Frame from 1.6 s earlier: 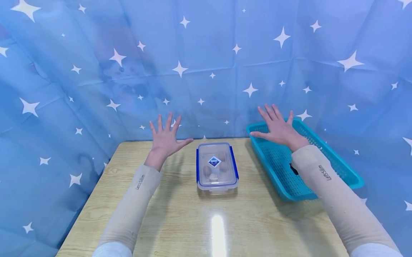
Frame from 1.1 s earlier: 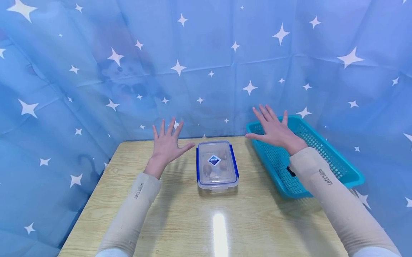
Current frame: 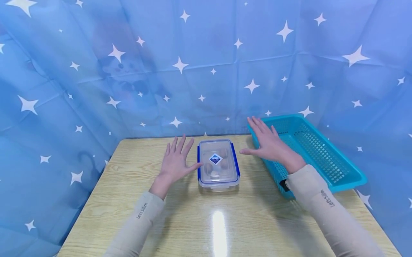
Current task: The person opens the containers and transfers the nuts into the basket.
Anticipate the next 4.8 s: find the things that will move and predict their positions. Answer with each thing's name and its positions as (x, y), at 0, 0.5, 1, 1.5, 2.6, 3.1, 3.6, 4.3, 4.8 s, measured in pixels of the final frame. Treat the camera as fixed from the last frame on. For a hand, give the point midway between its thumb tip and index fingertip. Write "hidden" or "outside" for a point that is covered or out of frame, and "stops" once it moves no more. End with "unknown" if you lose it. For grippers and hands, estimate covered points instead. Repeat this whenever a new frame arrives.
left hand: (202, 151) (206, 159) (208, 164) (210, 167) unknown

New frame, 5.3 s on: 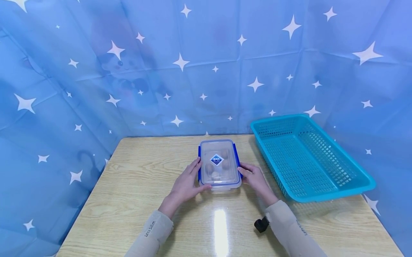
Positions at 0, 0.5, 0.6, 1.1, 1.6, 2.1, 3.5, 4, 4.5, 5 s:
right hand: (244, 166) (248, 170) (248, 168) (244, 163) (240, 167) (237, 170) (236, 170) (236, 168) (236, 167) (238, 163)

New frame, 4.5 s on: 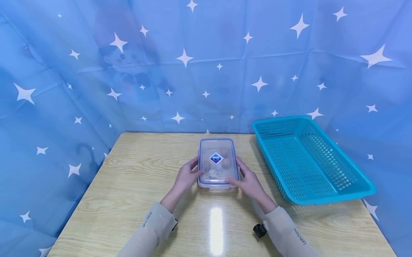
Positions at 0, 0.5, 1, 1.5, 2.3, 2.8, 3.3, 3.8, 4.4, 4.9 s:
clear plastic lid with blue seal: (218, 161) (217, 156) (219, 148) (217, 139) (218, 139) (216, 146) (215, 143) (209, 141) (193, 143) (175, 148)
left hand: (206, 163) (206, 160) (205, 152) (202, 146) (195, 141) (199, 144) (198, 145) (194, 146) (179, 151) (160, 156)
right hand: (236, 167) (238, 163) (243, 154) (243, 145) (248, 143) (246, 147) (243, 147) (234, 148) (218, 155) (198, 161)

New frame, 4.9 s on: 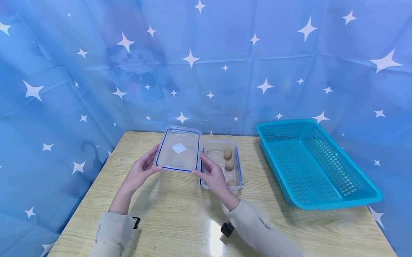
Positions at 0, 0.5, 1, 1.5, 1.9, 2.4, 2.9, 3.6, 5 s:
clear plastic lid with blue seal: (180, 148) (168, 157) (169, 162) (168, 166) stops
left hand: (164, 156) (155, 166) (154, 172) (155, 177) (166, 170) (197, 169) (212, 171) (214, 173) unknown
right hand: (202, 162) (188, 168) (185, 172) (183, 176) (182, 167) (198, 155) (215, 154) (220, 160) (215, 173)

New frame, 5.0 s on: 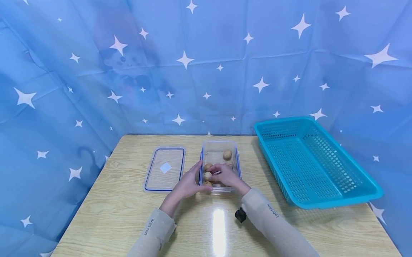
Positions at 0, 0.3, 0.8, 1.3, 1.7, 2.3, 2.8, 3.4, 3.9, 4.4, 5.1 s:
pale walnut: (207, 176) (207, 175) (208, 173) (209, 171) (212, 163) (222, 145) (236, 135) (257, 127) (271, 123) (285, 124) (284, 140)
right hand: (213, 175) (213, 174) (213, 173) (214, 170) (218, 162) (228, 144) (243, 134) (263, 126) (278, 121) (292, 121) (291, 139)

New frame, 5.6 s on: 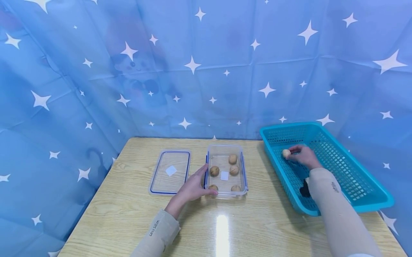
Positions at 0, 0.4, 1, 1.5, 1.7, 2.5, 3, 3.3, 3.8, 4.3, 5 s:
right hand: (293, 154) (293, 156) (295, 151) (297, 141) (298, 138) (292, 123) (283, 117) (277, 116) (265, 118) (255, 124) (245, 137)

